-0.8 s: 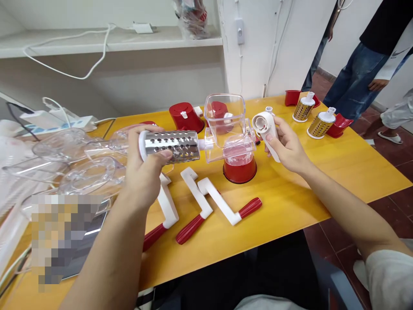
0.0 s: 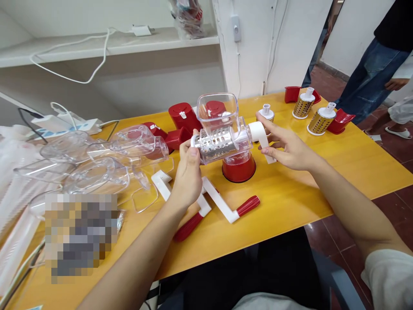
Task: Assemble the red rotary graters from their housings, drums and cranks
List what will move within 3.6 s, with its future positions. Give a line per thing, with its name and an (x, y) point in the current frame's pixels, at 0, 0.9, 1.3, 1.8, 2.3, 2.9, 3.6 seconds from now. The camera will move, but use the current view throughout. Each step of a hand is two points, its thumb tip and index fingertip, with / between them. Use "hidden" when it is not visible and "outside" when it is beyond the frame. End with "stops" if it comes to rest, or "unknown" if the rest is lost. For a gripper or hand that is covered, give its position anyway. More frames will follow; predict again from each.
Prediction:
clear plastic grater housing: (221, 131) (229, 131) (230, 130) (222, 132) (220, 130) stops
perforated metal grater drum: (216, 145) (224, 143) (232, 143) (227, 141) (226, 138) (220, 138) (219, 142)
white crank with red grip: (265, 145) (271, 153) (267, 155) (277, 149) (275, 157) (272, 156) (265, 160)
left hand: (195, 146)/(206, 133) (231, 150)/(201, 113) (229, 156)/(213, 109) (220, 148)/(200, 108) (210, 141)/(199, 107) (207, 139)/(196, 112) (210, 151)/(200, 114)
right hand: (260, 150)/(253, 115) (262, 153)/(253, 141) (262, 153)/(250, 143) (271, 143)/(261, 136) (274, 146)/(263, 151) (272, 150)/(259, 156) (265, 154)/(258, 159)

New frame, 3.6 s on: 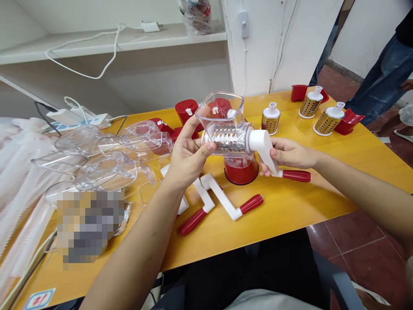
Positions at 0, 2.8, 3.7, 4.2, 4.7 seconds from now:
clear plastic grater housing: (224, 129) (226, 131) (228, 140) (228, 138) (226, 143)
perforated metal grater drum: (226, 139) (228, 141) (229, 143) (229, 144) (225, 148)
red food pusher: (349, 121) hidden (223, 88) (223, 97) (243, 44)
left hand: (216, 148)/(206, 111) (226, 153)/(213, 132) (227, 156)/(214, 131) (228, 156)/(214, 131) (229, 160)/(213, 130)

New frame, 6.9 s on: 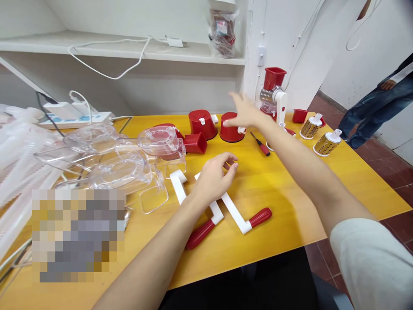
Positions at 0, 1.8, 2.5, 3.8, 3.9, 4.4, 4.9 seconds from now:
red grater base: (232, 127) (251, 172) (253, 176) (254, 178) stops
clear plastic grater housing: (161, 143) (195, 48) (230, 133) (261, 142) (260, 142) (265, 151) (263, 146)
left hand: (237, 165)/(237, 164) (252, 182)/(242, 157) (249, 162)/(216, 128) unknown

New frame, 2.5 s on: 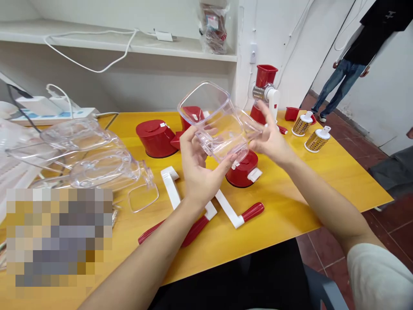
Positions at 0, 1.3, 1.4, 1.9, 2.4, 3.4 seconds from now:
red grater base: (243, 170) (245, 173) (245, 173) (246, 175) (245, 175) (243, 178)
clear plastic grater housing: (218, 125) (249, 135) (248, 135) (250, 140) (251, 138) (231, 138)
right hand: (243, 147)/(253, 101) (246, 133)/(232, 104) (245, 134)/(234, 106) (251, 142)/(226, 119) (251, 137)/(231, 109) (240, 143)/(203, 99)

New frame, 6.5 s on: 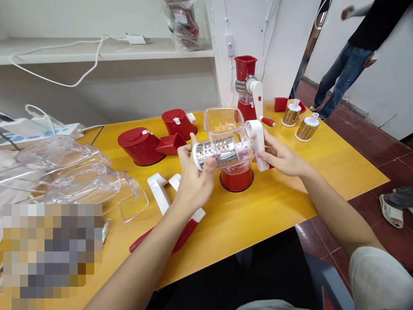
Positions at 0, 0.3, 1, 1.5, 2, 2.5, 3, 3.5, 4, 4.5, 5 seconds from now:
red grater base: (236, 177) (236, 177) (231, 181) (229, 182) (226, 180) (227, 180) (231, 185) stops
clear plastic grater housing: (226, 140) (222, 140) (215, 145) (212, 146) (208, 142) (210, 141) (215, 145) stops
white crank with red grip: (259, 150) (261, 159) (253, 165) (258, 160) (261, 165) (260, 169) (260, 157) (260, 159) (260, 158) (261, 158) (261, 165)
left hand: (211, 157)/(203, 139) (214, 147)/(200, 125) (194, 156)/(202, 120) (218, 167)/(209, 124) (206, 155)/(193, 119) (206, 155)/(194, 117) (206, 158)/(198, 120) (210, 156)/(204, 124) (209, 161)/(207, 132) (210, 162)/(208, 126) (212, 164)/(210, 137)
right hand: (256, 155)/(251, 127) (254, 167)/(249, 148) (245, 172)/(239, 147) (253, 168)/(247, 153) (265, 154)/(252, 167) (261, 160)/(252, 171) (260, 164)/(258, 170) (259, 165)/(254, 172) (258, 165)/(257, 169) (259, 164)/(255, 169) (257, 183)/(261, 173)

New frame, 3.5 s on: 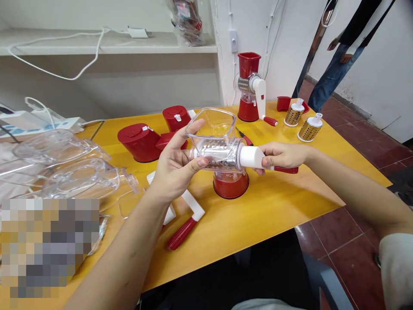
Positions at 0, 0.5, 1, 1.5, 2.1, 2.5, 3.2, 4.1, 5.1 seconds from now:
clear plastic grater housing: (216, 143) (216, 144) (217, 143) (218, 144) (220, 148) (223, 148) (220, 150) (228, 150) (230, 155)
perforated metal grater drum: (216, 153) (217, 154) (217, 154) (219, 155) (221, 157) (223, 158) (221, 161) (225, 160) (225, 160)
white crank with red grip: (262, 158) (262, 158) (262, 158) (263, 165) (271, 189) (259, 140) (265, 162) stops
red food pusher: (305, 107) (305, 107) (305, 107) (305, 107) (305, 107) (305, 107) (305, 105) (271, 64) (207, 117)
left hand: (211, 155)/(205, 121) (210, 160)/(208, 129) (211, 161)/(210, 123) (212, 162)/(211, 135) (219, 171)/(204, 147) (221, 177)/(207, 146) (218, 170)/(206, 148) (221, 173)/(209, 148) (220, 172)/(210, 148)
right hand: (261, 165)/(255, 172) (260, 165)/(259, 169) (261, 164)/(256, 169) (258, 183)/(262, 173) (297, 223)/(290, 206) (271, 135)/(267, 132) (293, 107)/(297, 103) (316, 71)/(302, 55) (218, 110)/(211, 110)

